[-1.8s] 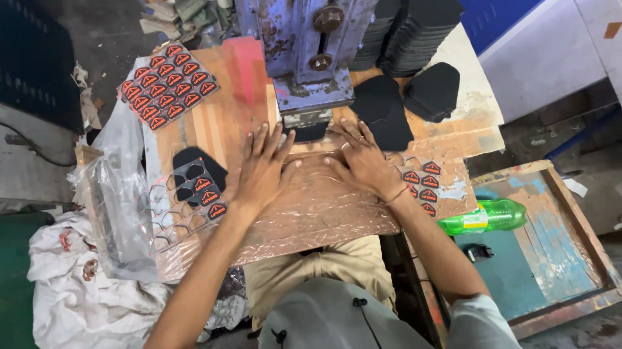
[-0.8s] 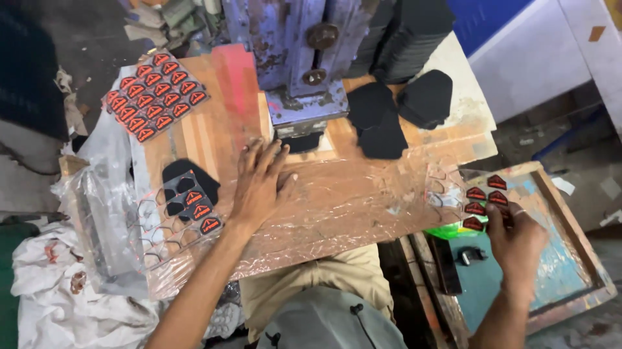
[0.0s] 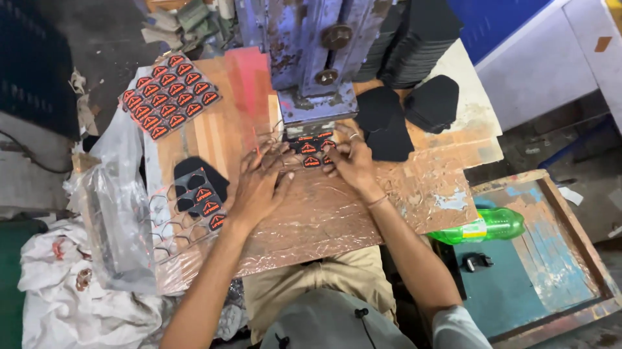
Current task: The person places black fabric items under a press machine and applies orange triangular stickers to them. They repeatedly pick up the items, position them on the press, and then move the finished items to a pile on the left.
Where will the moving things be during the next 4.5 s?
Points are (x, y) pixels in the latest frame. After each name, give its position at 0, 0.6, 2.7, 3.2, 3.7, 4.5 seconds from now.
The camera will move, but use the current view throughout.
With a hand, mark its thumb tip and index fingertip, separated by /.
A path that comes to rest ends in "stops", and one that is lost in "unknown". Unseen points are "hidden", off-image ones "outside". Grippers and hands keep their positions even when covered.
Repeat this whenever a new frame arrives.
clear sheet with a few orange stickers: (187, 213) (187, 213) hidden hidden (400, 192) (424, 199)
clear sheet with several orange stickers: (296, 150) (293, 150) (295, 164) (295, 164) (306, 142) (212, 193)
black fabric piece: (200, 181) (200, 181) (211, 204) hidden hidden hidden
black fabric piece: (311, 145) (311, 145) (311, 145) (311, 145) (311, 135) (204, 177)
black fabric piece: (379, 110) (379, 110) (379, 110) (379, 110) (379, 110) (382, 140)
left hand: (290, 175)/(288, 151) (291, 173)/(290, 148) (204, 199)/(187, 175) (202, 188)/(184, 174) (303, 172)/(312, 157) (233, 219)/(218, 197)

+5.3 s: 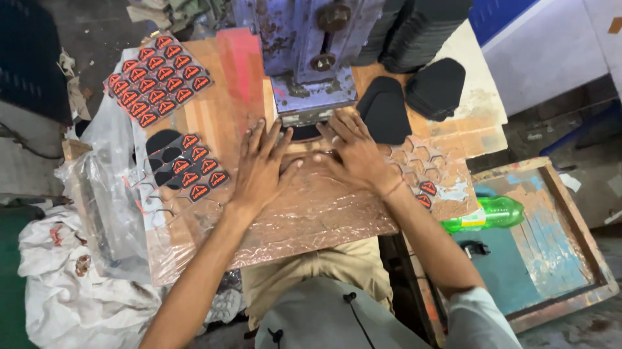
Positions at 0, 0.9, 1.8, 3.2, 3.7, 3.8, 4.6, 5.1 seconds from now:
clear sheet with a few orange stickers: (413, 173) (423, 187) (293, 139) (267, 121) (268, 121) stops
clear sheet with several orange stickers: (183, 176) (183, 176) (183, 176) (183, 176) (183, 176) (183, 176) (147, 187) (283, 188)
black fabric piece: (171, 155) (171, 155) (171, 155) (171, 155) (171, 155) (171, 155) (134, 164) (278, 163)
left hand: (300, 165)/(289, 131) (299, 169)/(289, 136) (299, 170)/(290, 136) (298, 166)/(292, 138) (299, 166)/(292, 139) (298, 166)/(293, 139) (159, 180)/(129, 168) (293, 179)/(287, 173)
right hand: (317, 162)/(322, 128) (450, 208)/(443, 196) (337, 145)/(336, 135) (322, 144)/(315, 135) (321, 145)/(316, 136) (321, 145)/(316, 136) (366, 180)/(364, 168) (313, 174)/(315, 152)

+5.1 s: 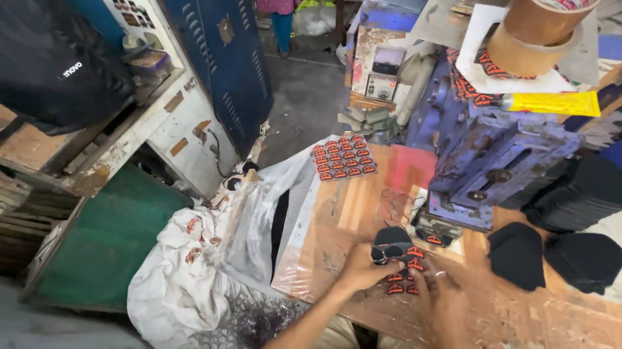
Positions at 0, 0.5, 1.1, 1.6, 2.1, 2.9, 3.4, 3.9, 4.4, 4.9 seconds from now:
clear sheet with a few orange stickers: (406, 215) (406, 215) (406, 215) (406, 215) (401, 217) (326, 218) stops
clear sheet with several orange stickers: (389, 269) (385, 284) (489, 344) (497, 323) (528, 326) (528, 326) (528, 326) outside (421, 240) (415, 227)
black fabric piece: (393, 248) (401, 260) (338, 244) hidden hidden hidden hidden hidden hidden hidden
black fabric piece: (433, 236) (433, 236) (433, 236) (433, 236) (426, 240) (343, 226) stops
black fabric piece: (518, 262) (518, 262) (518, 262) (518, 262) (509, 260) (426, 235) (429, 237) stops
left hand: (399, 266)/(396, 260) (382, 275)/(395, 232) (313, 242)/(317, 232) (312, 217)/(304, 199) (409, 242)/(423, 236) (411, 262)/(410, 227) (411, 265)/(414, 235) (407, 267)/(410, 236) (408, 268)/(414, 236) (411, 264)/(414, 231)
right hand: (416, 274)/(425, 256) (419, 291)/(412, 279) (526, 348)/(519, 340) (541, 338)/(542, 334) (516, 297)/(526, 279) (421, 273)/(438, 242) (432, 264)/(441, 246) outside (449, 265)/(454, 245) (444, 251)/(456, 238)

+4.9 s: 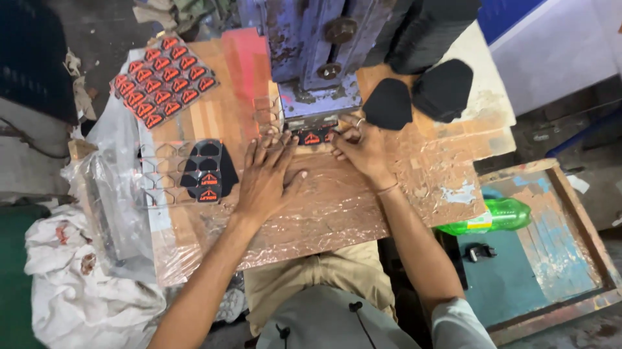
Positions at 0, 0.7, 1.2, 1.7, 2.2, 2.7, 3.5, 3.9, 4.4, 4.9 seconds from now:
clear sheet with a few orange stickers: (181, 174) (181, 174) (215, 207) (260, 224) (330, 274) (391, 176) (420, 181) stops
clear sheet with several orange stickers: (292, 131) (294, 131) (300, 125) (300, 125) (300, 125) (300, 125) (306, 134) (193, 179) (186, 182) (186, 182)
black fabric piece: (209, 170) (209, 170) (236, 194) (280, 201) (274, 193) (132, 194) hidden hidden hidden hidden
black fabric piece: (312, 138) (312, 138) (312, 138) (312, 138) (312, 138) (312, 138) (310, 133) (193, 172) (186, 178) (186, 178)
black fabric piece: (388, 104) (388, 104) (388, 104) (388, 104) (388, 104) (388, 104) (387, 102) (332, 173) (311, 134) (312, 131)
left hand: (304, 172)/(293, 135) (304, 174)/(294, 139) (229, 179)/(217, 164) (269, 177)/(268, 171) (278, 169)/(265, 163) (163, 185)/(149, 172) (294, 161)/(305, 145) (209, 219)/(205, 199) (306, 165)/(296, 129) (306, 169)/(297, 135)
right hand: (332, 137)/(339, 117) (332, 138)/(334, 124) (354, 192)/(354, 179) (286, 190)/(286, 179) (335, 278)/(329, 272) (434, 167)/(431, 161) (394, 135)/(397, 113) (360, 200)/(359, 185) (321, 169)/(325, 130) (348, 173)/(350, 151)

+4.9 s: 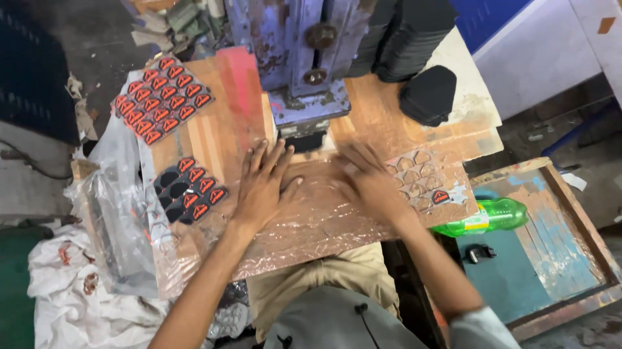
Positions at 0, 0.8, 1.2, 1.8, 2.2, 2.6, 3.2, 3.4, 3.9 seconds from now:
clear sheet with a few orange stickers: (418, 181) (223, 162) (261, 133) (261, 132) (259, 131) stops
clear sheet with several orange stickers: (182, 197) (182, 197) (182, 197) (182, 197) (182, 197) (182, 197) (182, 197) (182, 197) (185, 225)
black fabric piece: (182, 194) (182, 194) (182, 194) (182, 194) (182, 194) (182, 194) (182, 194) (182, 194) (171, 218)
left hand: (300, 180)/(289, 147) (297, 184)/(291, 169) (299, 180)/(289, 148) (301, 181)/(289, 146) (301, 182)/(287, 145) (302, 182)/(285, 143) (301, 180)/(284, 142) (288, 190)/(273, 151) (192, 226)/(172, 204)
right hand: (342, 182)/(343, 160) (275, 157)/(265, 146) (313, 136)/(315, 131) (310, 137)/(313, 136) (328, 161)/(328, 145) (316, 163)/(317, 140) (317, 164)/(317, 139) (335, 182)/(334, 162) (349, 205)/(346, 180)

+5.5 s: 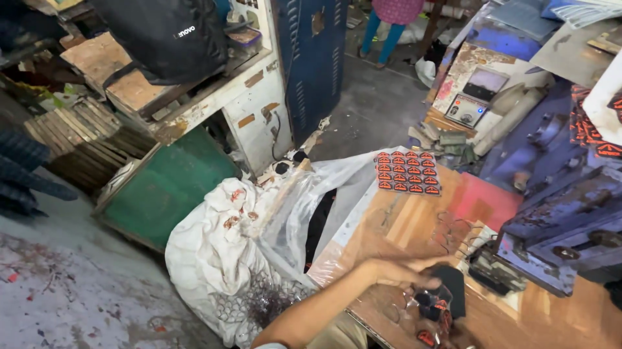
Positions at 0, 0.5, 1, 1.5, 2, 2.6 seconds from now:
clear sheet with a few orange stickers: (459, 238) (459, 238) (459, 238) (453, 247) (385, 235) (374, 231)
clear sheet with several orange stickers: (423, 312) (494, 348) outside outside stops
black fabric piece: (442, 293) (333, 206) hidden hidden hidden hidden
black fabric piece: (492, 276) (492, 276) (492, 276) (493, 287) (407, 255) (389, 251)
black fabric piece: outside outside outside outside (577, 348) (474, 288)
left hand: (438, 298)/(453, 267) (337, 213)/(327, 193) (440, 264)/(448, 239) (476, 290)/(492, 290) (385, 274)/(397, 270) (462, 307)/(475, 276)

